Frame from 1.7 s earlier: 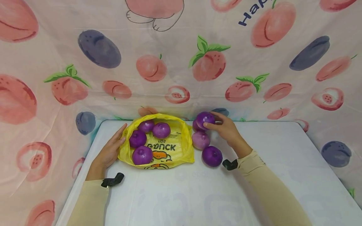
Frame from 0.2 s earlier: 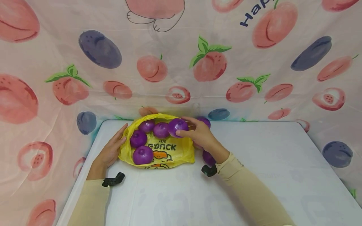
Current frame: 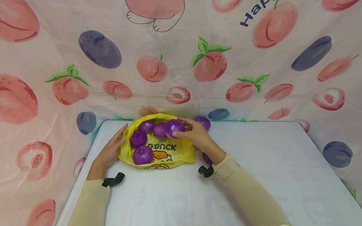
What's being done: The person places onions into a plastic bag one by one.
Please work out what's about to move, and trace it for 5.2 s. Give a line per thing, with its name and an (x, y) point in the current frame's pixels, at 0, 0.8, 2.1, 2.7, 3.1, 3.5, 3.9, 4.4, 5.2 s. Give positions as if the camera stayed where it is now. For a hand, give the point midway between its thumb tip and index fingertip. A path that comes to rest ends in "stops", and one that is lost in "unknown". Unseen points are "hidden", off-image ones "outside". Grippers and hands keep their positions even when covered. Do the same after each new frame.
purple onion: (174, 129) (163, 133) (157, 139) stops
right hand: (175, 126) (163, 130) (158, 134) (157, 135) (158, 135) (158, 135) (158, 136) (158, 135) (167, 129)

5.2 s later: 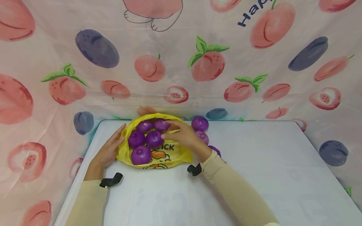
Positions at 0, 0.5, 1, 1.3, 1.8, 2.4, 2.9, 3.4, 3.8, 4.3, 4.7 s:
dark purple onion: (214, 151) (214, 151) (214, 151) (214, 151) (214, 151) (211, 157) (210, 156) (210, 157) (209, 157) (204, 157) (197, 156)
right hand: (165, 129) (177, 127) (196, 132) (203, 139) (207, 148) (209, 153) (209, 154) (209, 154) (209, 155) (204, 154) (197, 153)

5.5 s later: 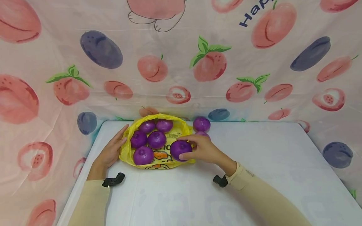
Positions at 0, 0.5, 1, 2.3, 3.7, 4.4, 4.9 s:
dark purple onion: (181, 151) (170, 148) (163, 148) (162, 152) stops
right hand: (179, 149) (168, 146) (161, 145) (159, 149) (160, 147) (171, 137) (183, 131)

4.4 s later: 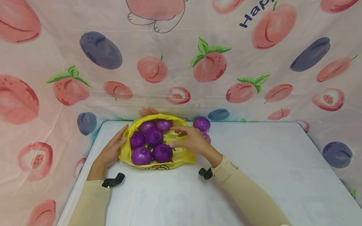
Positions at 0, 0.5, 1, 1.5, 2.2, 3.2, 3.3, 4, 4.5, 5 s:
pale purple onion: (205, 138) (205, 138) (205, 138) (205, 138) (201, 140) (201, 140) (201, 140) (180, 132) (172, 131) (173, 133)
right hand: (171, 137) (183, 132) (194, 131) (199, 132) (201, 135) (201, 137) (201, 136) (180, 129) (172, 128) (173, 129)

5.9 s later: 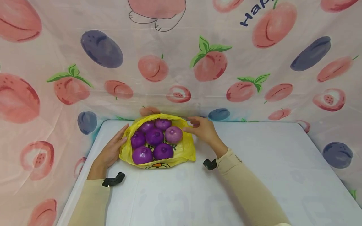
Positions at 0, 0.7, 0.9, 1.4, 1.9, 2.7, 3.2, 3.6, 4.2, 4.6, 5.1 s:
purple onion: hidden (201, 124) (200, 125) (199, 125) (196, 123) (197, 123) (196, 123) (197, 124) (198, 125) (189, 136) (181, 142)
right hand: (186, 124) (202, 122) (202, 124) (201, 125) (203, 126) (199, 122) (199, 123) (199, 122) (199, 125) (190, 135) (181, 142)

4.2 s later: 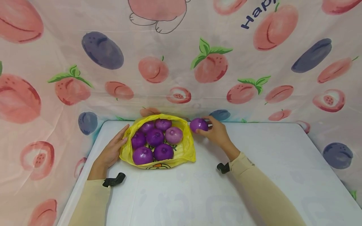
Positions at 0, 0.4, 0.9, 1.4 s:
purple onion: (199, 126) (189, 136) (181, 143) (177, 148)
right hand: (200, 125) (190, 136) (181, 143) (177, 146)

